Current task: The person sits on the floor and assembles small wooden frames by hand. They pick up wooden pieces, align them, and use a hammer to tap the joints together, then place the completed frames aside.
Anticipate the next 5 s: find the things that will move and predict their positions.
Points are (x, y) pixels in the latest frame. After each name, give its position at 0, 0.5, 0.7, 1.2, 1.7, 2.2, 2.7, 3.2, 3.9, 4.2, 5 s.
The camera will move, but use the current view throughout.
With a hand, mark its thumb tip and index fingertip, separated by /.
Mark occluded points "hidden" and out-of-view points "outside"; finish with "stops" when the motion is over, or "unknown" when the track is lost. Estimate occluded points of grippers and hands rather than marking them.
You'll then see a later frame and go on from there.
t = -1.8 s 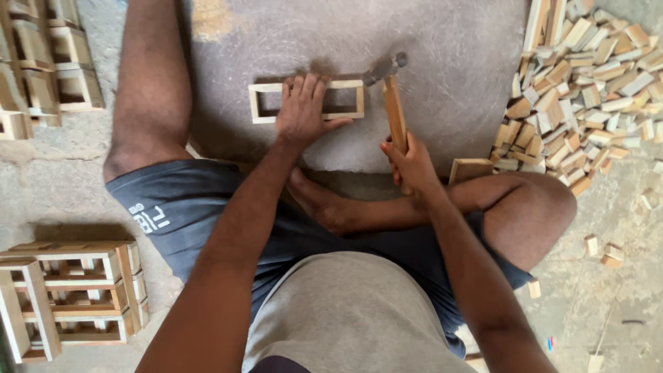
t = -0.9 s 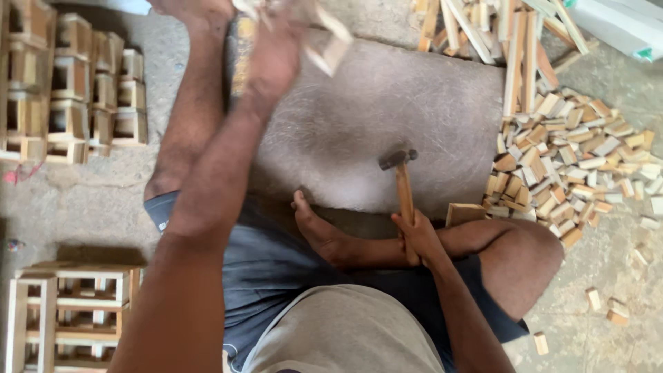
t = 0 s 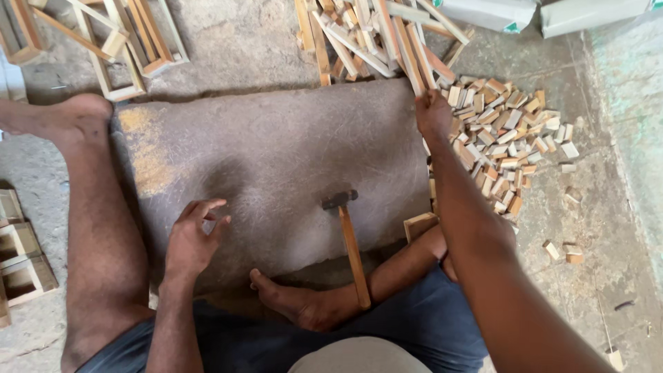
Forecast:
long tan wooden slat: (414, 60) (341, 247) (239, 249) (166, 261) (181, 243) (187, 240) (195, 264) (204, 227) (204, 233) (190, 232) (209, 237)
small wooden block: hidden hidden (465, 135) (438, 125) (315, 235) (281, 246) (281, 249) (274, 218) (278, 214) (274, 217) (273, 226)
left hand: (226, 222)/(221, 203) (340, 264)/(345, 232) (242, 228)/(245, 214) (116, 242)/(146, 231) (132, 221)/(154, 201) (134, 226)/(138, 203) (135, 242)/(159, 222) (228, 207)/(222, 189) (243, 210)/(235, 196) (220, 206)/(204, 190) (263, 228)/(254, 209)
right hand: (417, 98)/(425, 102) (369, 247)/(365, 234) (460, 129)/(460, 132) (444, 118)/(451, 106) (325, 220)/(311, 225) (280, 255)/(277, 238) (283, 251)/(286, 220) (274, 228)/(273, 211) (278, 220)/(275, 211) (278, 221)/(283, 200) (277, 233)/(273, 217)

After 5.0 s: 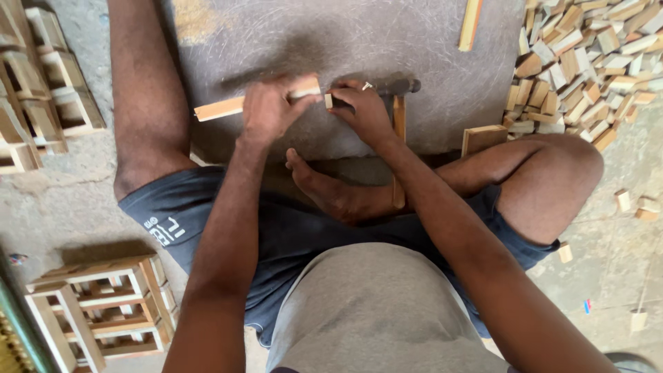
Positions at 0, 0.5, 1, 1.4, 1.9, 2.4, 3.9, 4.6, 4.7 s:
hammer with wooden handle: (399, 132) (399, 132) (399, 126) (402, 141) (365, 124) (384, 167) stops
long tan wooden slat: (257, 100) (265, 103) (269, 106) (271, 106) (263, 108) (281, 98) (304, 95) (268, 88) (272, 94)
small wooden block: (328, 100) (326, 101) (326, 105) (297, 97) (263, 88) (231, 80) (249, 78) hidden hidden
small wooden block: hidden hidden hidden hidden hidden hidden (491, 70) (333, 94) (333, 92)
left hand: (317, 100)/(310, 75) (324, 106)/(323, 83) (327, 108)/(325, 87) (325, 108)/(324, 89) (321, 111)/(322, 92) (237, 87)/(222, 94) (382, 116)/(382, 78) (329, 86)/(324, 59) (331, 100)/(326, 73)
right hand: (330, 110)/(329, 90) (326, 107)/(328, 89) (385, 127)/(398, 124) (390, 153)/(398, 137) (379, 144)/(387, 126) (397, 163)/(411, 141) (504, 66)/(496, 66) (330, 105)/(332, 84) (328, 102)/(331, 81)

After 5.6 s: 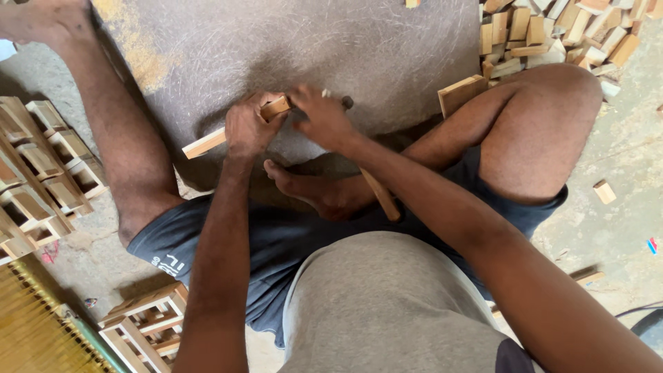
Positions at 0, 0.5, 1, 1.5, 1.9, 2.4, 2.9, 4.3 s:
hammer with wooden handle: (363, 166) (335, 123) (350, 101) (366, 159) stops
long tan wooden slat: (236, 128) (237, 127) (242, 129) (242, 105) (254, 107) (254, 107) (254, 107) (241, 125)
small wooden block: (287, 110) (256, 116) (223, 122) (186, 129) (210, 133) (210, 133) (210, 133) (204, 144)
long pale wooden slat: hidden hidden hidden outside outside outside (381, 37) (221, 129)
left hand: (285, 114)/(278, 96) (291, 113)/(277, 98) (292, 114)/(283, 95) (200, 127)/(188, 117) (194, 131)/(187, 109) (183, 123)/(172, 111) (171, 98)/(158, 95) (291, 94)/(276, 72)
right hand: (291, 124)/(287, 89) (344, 153)/(352, 129) (354, 128)/(364, 116) (385, 20)/outside outside outside (429, 72)/(404, 61) (361, 161)/(356, 135)

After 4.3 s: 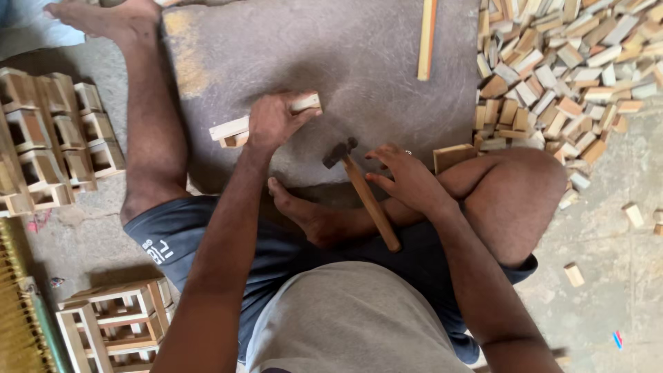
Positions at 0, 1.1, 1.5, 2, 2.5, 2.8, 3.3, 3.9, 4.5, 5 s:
hammer with wooden handle: (363, 190) (359, 135) (412, 110) (403, 110) (379, 146) (388, 135) (367, 133) (365, 114) (372, 151) (377, 138)
long pale wooden slat: (265, 117) (276, 116) (269, 115) (254, 116) (255, 127) (263, 114) (278, 112) (262, 114) (43, 281) (96, 318)
left hand: (316, 111)/(308, 90) (319, 110)/(314, 94) (320, 114)/(312, 84) (311, 97)/(305, 69) (300, 133)/(285, 99) (326, 120)/(321, 100) (326, 115)/(320, 101) (321, 117)/(312, 76) (28, 270)/(9, 269) (102, 317)/(83, 324)
right hand: (368, 177)/(367, 155) (352, 146)/(358, 132) (380, 150)/(405, 123) (386, 161)/(391, 161) (370, 168)/(380, 177) (378, 164)/(387, 169) (361, 162)/(365, 166) (375, 153)/(384, 151) (370, 174)/(392, 172) (384, 177)/(388, 160)

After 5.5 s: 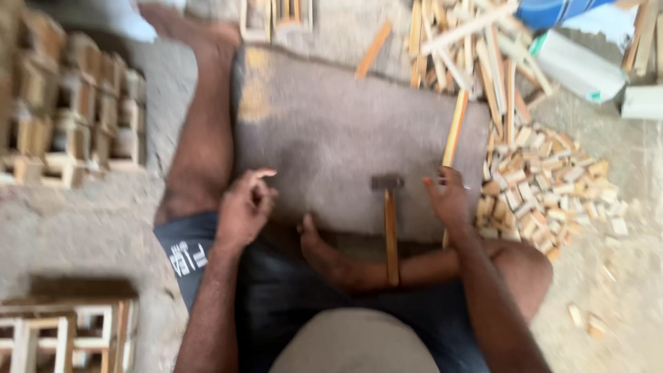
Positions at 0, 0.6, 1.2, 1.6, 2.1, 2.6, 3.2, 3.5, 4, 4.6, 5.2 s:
long yellow-orange wooden slat: (455, 133) (466, 143) (311, 182) (297, 165) (280, 180) (286, 182) (294, 162) (297, 157) (299, 167) (301, 165) (310, 169)
small wooden block: hidden hidden hidden hidden hidden (507, 197) (344, 183) (341, 186) (348, 171) (356, 166) (348, 176)
left hand: (263, 191)/(266, 180) (306, 195)/(305, 182) (322, 157)/(322, 142) (279, 127)/(300, 140) (262, 144)/(279, 151) (273, 140)/(288, 149) (277, 125)/(282, 117) (280, 121)/(293, 108) (346, 172)/(343, 154) (342, 162)/(338, 145) (348, 180)/(350, 162)
right hand: (425, 180)/(439, 168) (460, 163)/(458, 161) (446, 183)/(453, 167) (440, 193)/(442, 184) (553, 187)/(554, 187) (506, 194)/(511, 197) (347, 185)/(349, 174) (344, 194)/(342, 182) (347, 179)/(352, 163) (351, 177)/(355, 164) (345, 181)/(348, 169)

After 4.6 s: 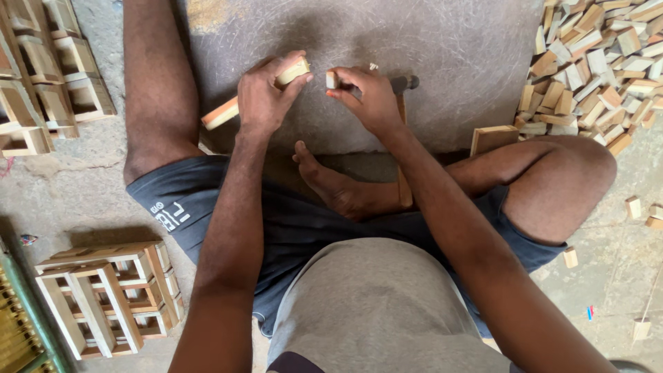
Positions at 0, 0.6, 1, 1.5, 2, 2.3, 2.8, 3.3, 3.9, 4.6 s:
hammer with wooden handle: (401, 130) (401, 130) (401, 130) (458, 134) (402, 125) (405, 160) stops
long yellow-orange wooden slat: (256, 94) (270, 97) (269, 100) (266, 102) (239, 86) (287, 98) (294, 95) (226, 68) (249, 74) (269, 92)
small wooden block: (331, 80) (327, 91) (322, 97) (285, 90) (252, 83) (234, 80) (236, 80) (260, 110) hidden hidden
small wooden block: hidden hidden hidden hidden hidden hidden (577, 47) (381, 93) (326, 85) (322, 91)
left hand: (311, 79)/(300, 53) (325, 99)/(324, 73) (324, 101)/(323, 80) (323, 103)/(320, 84) (211, 48)/(215, 31) (236, 93)/(223, 91) (298, 97)/(287, 72) (231, 44)/(200, 5) (291, 55)/(281, 27) (324, 97)/(322, 77)
right hand: (327, 97)/(330, 76) (324, 99)/(326, 81) (348, 106)/(367, 70) (400, 167)/(409, 162) (398, 158)/(409, 150) (509, 109)/(515, 106) (570, 62)/(573, 45) (381, 103)/(391, 73) (324, 101)/(326, 80) (369, 111)/(391, 79)

